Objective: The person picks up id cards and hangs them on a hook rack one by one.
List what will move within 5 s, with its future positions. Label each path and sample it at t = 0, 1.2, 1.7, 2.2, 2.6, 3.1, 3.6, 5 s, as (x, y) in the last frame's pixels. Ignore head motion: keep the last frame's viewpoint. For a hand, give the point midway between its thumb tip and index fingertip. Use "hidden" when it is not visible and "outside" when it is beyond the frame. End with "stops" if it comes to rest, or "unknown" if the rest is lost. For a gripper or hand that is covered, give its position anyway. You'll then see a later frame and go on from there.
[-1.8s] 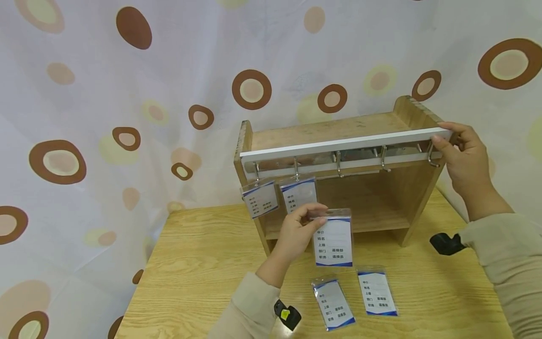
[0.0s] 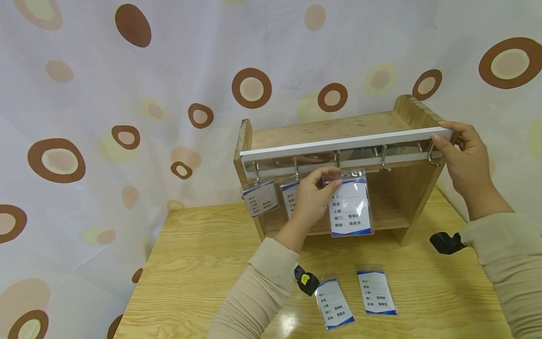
blue and white ID card: (350, 205) (343, 196) (339, 195) stops
left hand: (345, 176) (342, 175) (336, 181) (325, 208) (321, 228) (321, 251) (323, 269) (325, 284)

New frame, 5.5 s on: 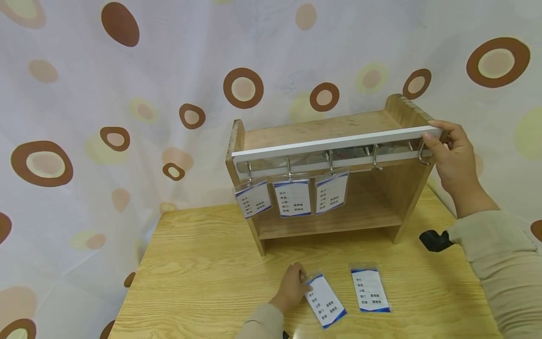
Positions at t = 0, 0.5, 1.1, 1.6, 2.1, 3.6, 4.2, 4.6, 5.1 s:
blue and white ID card: (324, 299) (328, 283) (345, 261) (356, 236) (364, 213) (383, 199) (377, 197) (379, 189) (375, 186)
left hand: (314, 277) (322, 260) (340, 238) (352, 210) (360, 187) (380, 168) (379, 169) (376, 167) (371, 173)

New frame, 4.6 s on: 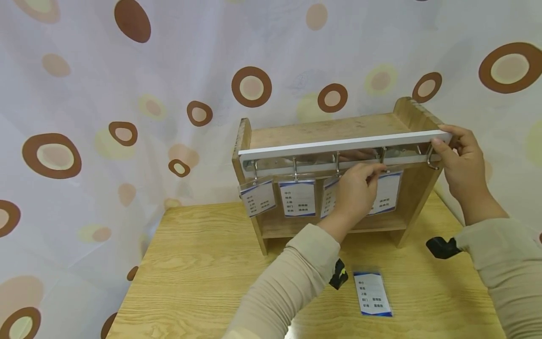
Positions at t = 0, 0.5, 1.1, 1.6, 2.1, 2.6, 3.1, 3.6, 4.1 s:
left hand: (384, 170) (378, 176) (356, 185) (320, 172) (291, 161) (270, 151) (264, 153) stops
right hand: (437, 135) (435, 134) (452, 144) (437, 187) (399, 220) (385, 240) (378, 255) (372, 262) (370, 273)

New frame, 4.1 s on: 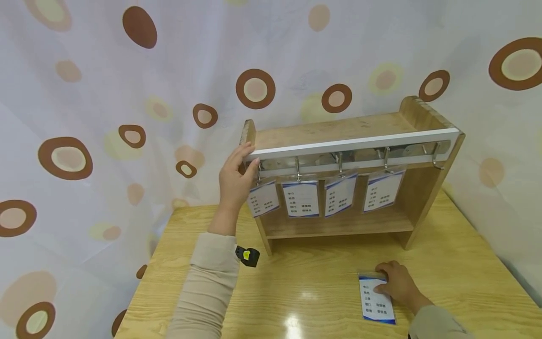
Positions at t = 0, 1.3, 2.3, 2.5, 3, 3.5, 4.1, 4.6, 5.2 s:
blue and white ID card: (376, 298) (373, 297) (372, 298) (371, 298) (371, 295) (372, 286) (368, 269) (377, 262) (391, 244)
right hand: (376, 276) (373, 275) (372, 274) (374, 275) (377, 269) (375, 259) (375, 244) (383, 235) (401, 219)

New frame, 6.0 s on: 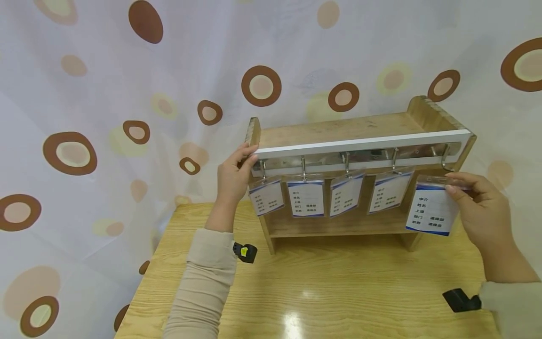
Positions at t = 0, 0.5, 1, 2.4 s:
blue and white ID card: (434, 207) (439, 203) (442, 202) (438, 194)
right hand: (445, 180) (451, 173) stops

